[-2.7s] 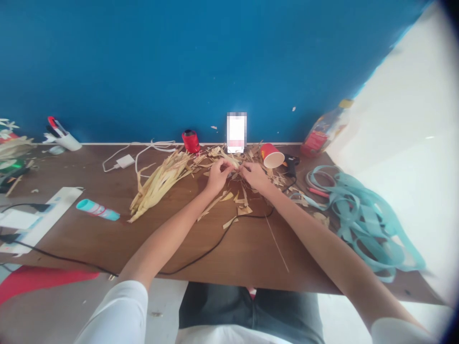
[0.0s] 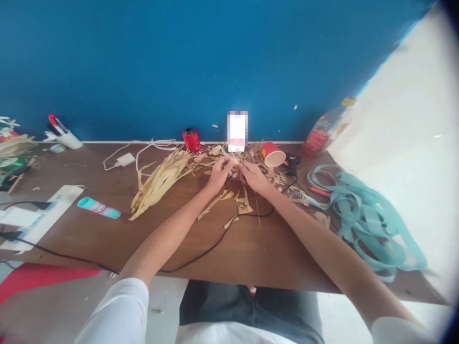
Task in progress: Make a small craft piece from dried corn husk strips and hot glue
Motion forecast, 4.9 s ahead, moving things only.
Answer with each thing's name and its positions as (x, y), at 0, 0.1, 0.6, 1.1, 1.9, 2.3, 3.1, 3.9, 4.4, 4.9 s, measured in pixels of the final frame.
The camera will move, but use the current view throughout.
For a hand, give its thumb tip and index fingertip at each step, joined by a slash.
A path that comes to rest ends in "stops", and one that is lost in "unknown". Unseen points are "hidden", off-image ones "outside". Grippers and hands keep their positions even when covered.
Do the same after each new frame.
corn husk flower on a thin stem: (235, 161) (236, 162) (236, 162) (236, 162) (236, 162) (237, 159) (236, 165) (233, 161) (231, 159) (211, 150)
black hot glue gun: (293, 161) (293, 161) (293, 161) (293, 161) (293, 161) (293, 161) (293, 161) (293, 160) (301, 125) (248, 150)
left hand: (234, 162)/(233, 163) (236, 163)/(233, 163) (235, 163)/(234, 165) (234, 162)/(234, 164) (234, 164)/(234, 166) (236, 164)/(232, 158) (234, 160)/(234, 164) (233, 161)/(235, 165) (232, 161)/(236, 168) (213, 155)/(218, 160)
right hand: (239, 164)/(239, 173) (240, 164)/(240, 174) (241, 164)/(241, 173) (240, 165)/(239, 174) (237, 163)/(237, 173) (239, 160)/(238, 170) (248, 161)/(249, 167) (284, 161)/(295, 161) (301, 130)/(302, 140) (257, 148)/(258, 152)

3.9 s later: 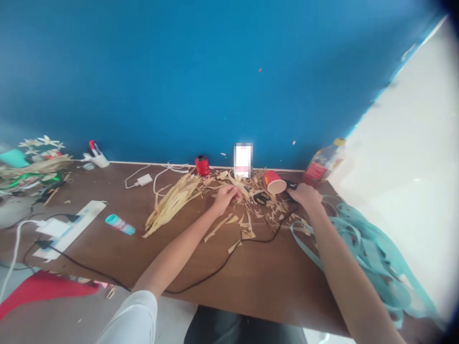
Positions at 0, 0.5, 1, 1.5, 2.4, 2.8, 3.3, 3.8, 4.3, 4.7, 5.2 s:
corn husk flower on a thin stem: (239, 187) (237, 185) (219, 176) (223, 175) (237, 185) (239, 184) (242, 183) (244, 186) (243, 186) (242, 185) (239, 182)
black hot glue gun: (294, 188) (298, 160) (252, 180) (295, 172) (293, 186) stops
left hand: (238, 187)/(241, 191) (238, 187)/(241, 193) (222, 181)/(225, 185) (226, 181)/(230, 183) (238, 189)/(240, 190) (241, 190)/(243, 192) (243, 191)/(243, 195) (244, 193)/(245, 198) (243, 193)/(243, 197) (242, 192)/(242, 197) (237, 187)/(239, 189)
right hand: (286, 188)/(297, 189) (299, 164)/(301, 171) (260, 178)/(261, 180) (308, 175)/(306, 175) (266, 176)/(265, 180) (246, 180)/(246, 186) (248, 184)/(246, 182) (250, 186)/(248, 182) (247, 185)/(246, 180) (245, 184)/(245, 179) (246, 184)/(246, 176)

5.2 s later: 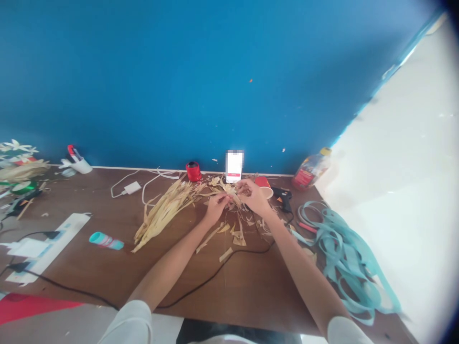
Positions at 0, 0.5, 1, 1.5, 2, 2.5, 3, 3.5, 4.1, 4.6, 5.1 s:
left hand: (229, 197)/(231, 198) (232, 200)/(235, 203) (231, 198)/(233, 202) (231, 199)/(235, 204) stops
right hand: (238, 194)/(238, 186) (237, 195)/(233, 196) (235, 199)/(229, 199) (237, 195)/(230, 189) (236, 197)/(235, 198) (237, 199)/(236, 201) (235, 200)/(235, 201) (236, 198)/(238, 201) (237, 199)/(233, 200) (239, 197)/(233, 192) (238, 197)/(235, 197)

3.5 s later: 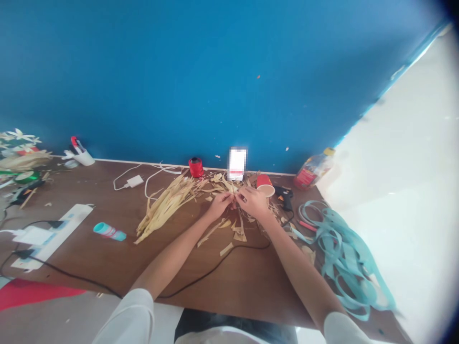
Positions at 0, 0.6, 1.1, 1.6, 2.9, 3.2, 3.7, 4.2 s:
right hand: (239, 194)/(240, 198) (239, 195)/(236, 196) (241, 194)/(236, 188) (241, 194)/(238, 193) (240, 194)/(237, 190) (240, 194)/(239, 191) (240, 196)/(240, 197) (241, 195)/(241, 197)

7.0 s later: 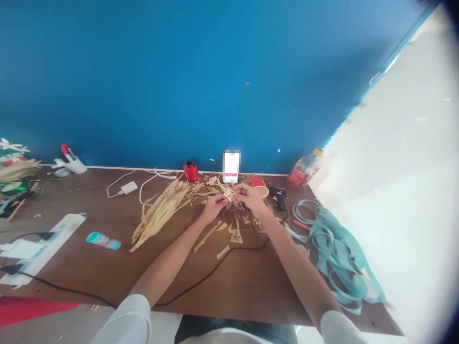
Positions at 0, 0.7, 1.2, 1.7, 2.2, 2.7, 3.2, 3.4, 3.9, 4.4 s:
left hand: (229, 200)/(231, 201) (232, 196)/(234, 199) (222, 193)/(222, 190) (224, 196)/(224, 195) (223, 196)/(221, 195) (224, 198)/(223, 195) (224, 198)/(223, 196) (224, 196)/(222, 197) (224, 188)/(223, 191) (230, 196)/(228, 197)
right hand: (234, 196)/(234, 190) (233, 195)/(229, 196) (228, 199)/(228, 202) (223, 203)/(224, 206) (222, 205)/(222, 207) (222, 205)/(224, 208) (224, 205)/(225, 208) (224, 205)/(224, 207) (227, 200)/(227, 201) (240, 189)/(239, 190)

